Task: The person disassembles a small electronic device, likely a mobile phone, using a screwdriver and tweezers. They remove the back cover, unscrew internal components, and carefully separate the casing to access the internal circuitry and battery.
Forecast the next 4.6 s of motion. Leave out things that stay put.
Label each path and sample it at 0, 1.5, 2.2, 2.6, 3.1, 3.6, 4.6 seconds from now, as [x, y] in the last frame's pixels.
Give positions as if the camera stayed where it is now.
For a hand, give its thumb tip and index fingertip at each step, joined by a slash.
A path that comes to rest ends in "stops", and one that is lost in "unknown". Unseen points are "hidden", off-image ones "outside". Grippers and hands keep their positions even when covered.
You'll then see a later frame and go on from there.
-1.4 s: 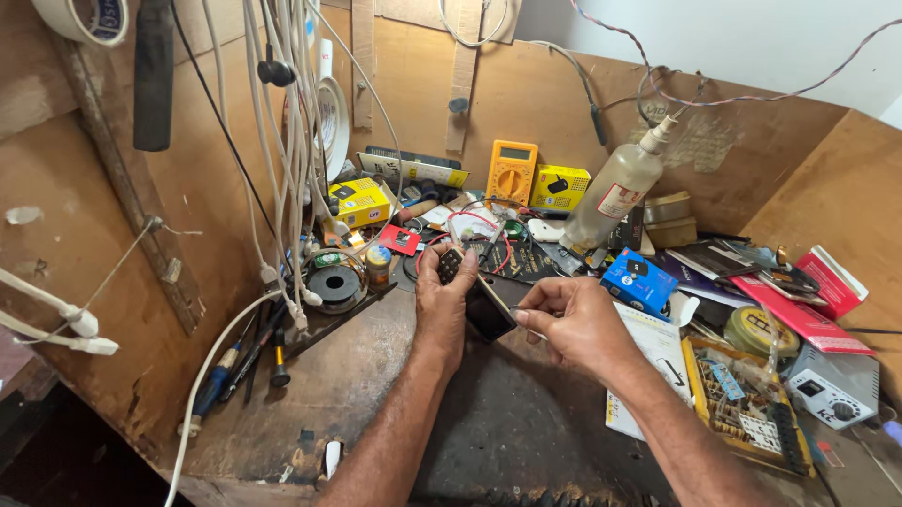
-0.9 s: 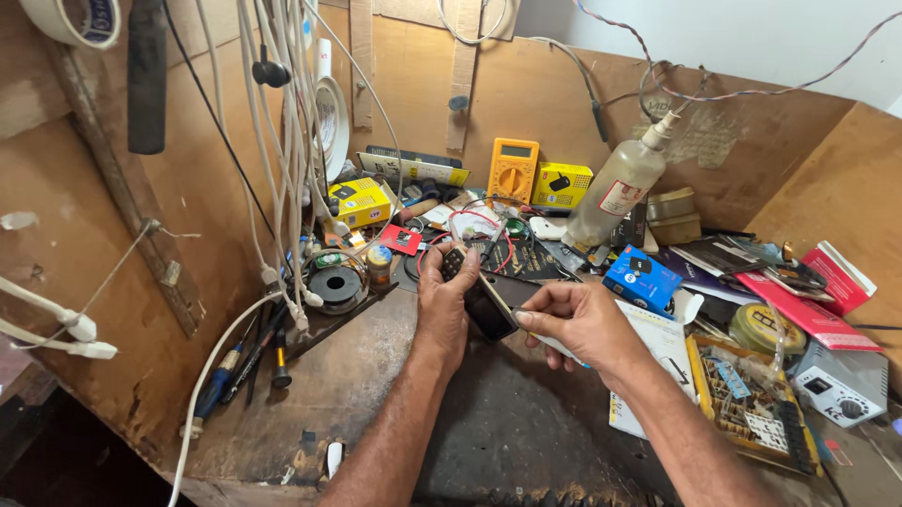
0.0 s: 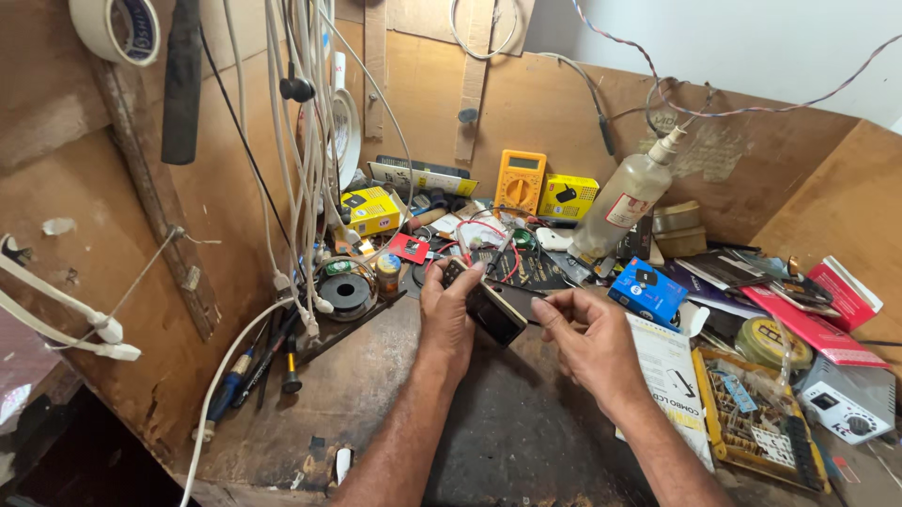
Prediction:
black phone front casing with keypad: [485, 303] [505, 295] [497, 307] [492, 309] [489, 308] [434, 273] [454, 304]
phone circuit board: [499, 299] [514, 281] [535, 287] [541, 291] [544, 293] [536, 306] [548, 327]
metal tweezers: [561, 332] [578, 325] [591, 351] [592, 353] [595, 352] [594, 346] [627, 317]
left hand: [476, 265]/[466, 256] [525, 294]/[484, 248] [500, 297]/[499, 270] [471, 273]/[501, 272] [466, 271]/[495, 271] [443, 270]/[414, 236] [541, 361]/[529, 309]
right hand: [541, 306]/[540, 315] [549, 306]/[535, 307] [575, 296]/[560, 314] [582, 296]/[563, 309] [588, 295]/[569, 311] [588, 294]/[570, 311] [610, 286]/[599, 305]

